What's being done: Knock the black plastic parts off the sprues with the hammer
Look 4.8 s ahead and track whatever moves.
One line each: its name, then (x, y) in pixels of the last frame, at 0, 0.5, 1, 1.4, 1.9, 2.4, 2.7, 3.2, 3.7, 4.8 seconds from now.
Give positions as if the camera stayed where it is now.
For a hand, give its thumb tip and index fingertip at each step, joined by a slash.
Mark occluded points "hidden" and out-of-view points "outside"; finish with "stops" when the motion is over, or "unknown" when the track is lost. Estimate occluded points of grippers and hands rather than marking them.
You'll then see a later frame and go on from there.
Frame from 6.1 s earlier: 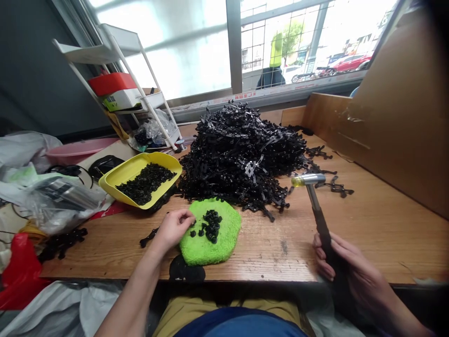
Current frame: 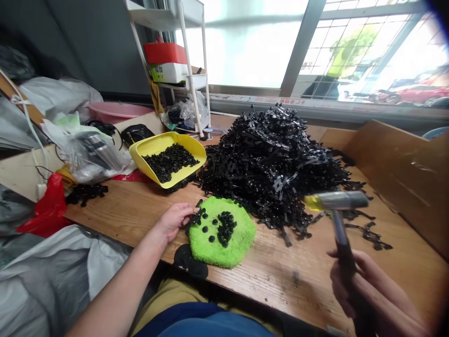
small hammer with yellow tip: (343, 243) (245, 215) (236, 218) (235, 218) (234, 217) (232, 219) (232, 217) (233, 217) (248, 225) (241, 228)
black plastic sprue with parts: (196, 214) (196, 216) (196, 216) (197, 216) (195, 217) (195, 219) (195, 218) (197, 216) (199, 221) (199, 223)
right hand: (338, 261)/(320, 244) (264, 232)/(256, 227) (249, 229)/(252, 235) (249, 230)/(252, 236) (247, 228)/(251, 234) (248, 230)/(253, 237) (247, 229)/(252, 235) (248, 230)/(253, 237) (264, 243)/(254, 235) (257, 249)/(258, 256)

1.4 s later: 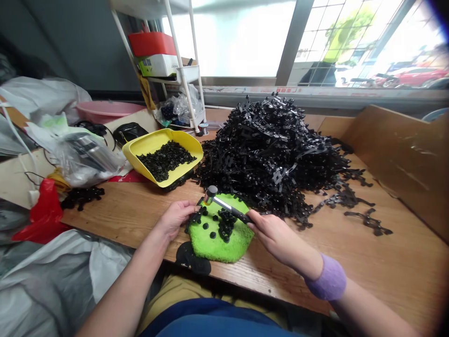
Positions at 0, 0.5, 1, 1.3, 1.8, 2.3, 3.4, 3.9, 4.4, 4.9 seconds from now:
small hammer with yellow tip: (235, 213) (233, 212) (232, 214) (231, 212) (233, 212) (248, 219) (241, 223) (236, 230) (271, 238) (261, 241)
black plastic sprue with parts: (196, 213) (194, 215) (194, 216) (194, 215) (196, 214) (198, 218) (198, 220) (199, 221) (202, 246) (203, 247)
left hand: (203, 209)/(202, 208) (203, 209)/(202, 207) (203, 209)/(201, 208) (203, 209)/(199, 208) (205, 209)/(198, 211) (204, 210)/(197, 215) (204, 212)/(197, 216) (203, 212)/(196, 215) (204, 240)/(201, 239) (207, 241)/(204, 240)
right hand: (249, 224)/(253, 230) (247, 222)/(251, 228) (248, 225)/(254, 231) (247, 223)/(253, 229) (248, 225)/(253, 231) (265, 236)/(255, 228) (258, 242)/(260, 250) (258, 244)/(257, 249) (293, 265)/(280, 250) (287, 267)/(274, 264)

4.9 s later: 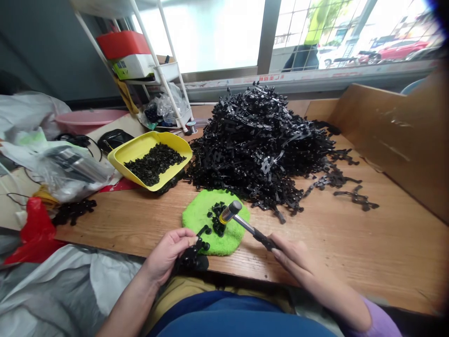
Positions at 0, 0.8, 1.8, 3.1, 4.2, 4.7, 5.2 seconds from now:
small hammer with yellow tip: (253, 231) (234, 231) (251, 220) (290, 233) (252, 212) (229, 219) (231, 213)
black plastic sprue with parts: (197, 244) (196, 247) (199, 244) (200, 202) stops
left hand: (200, 238)/(198, 238) (200, 238)/(196, 240) (202, 239)/(198, 240) (196, 200)/(193, 197) (197, 201)/(190, 200) stops
right hand: (278, 252)/(267, 251) (257, 244)/(264, 252) (272, 241)/(267, 245) (298, 247)/(291, 254) (267, 233)/(260, 231) (251, 228)/(255, 233) (251, 225)/(256, 232)

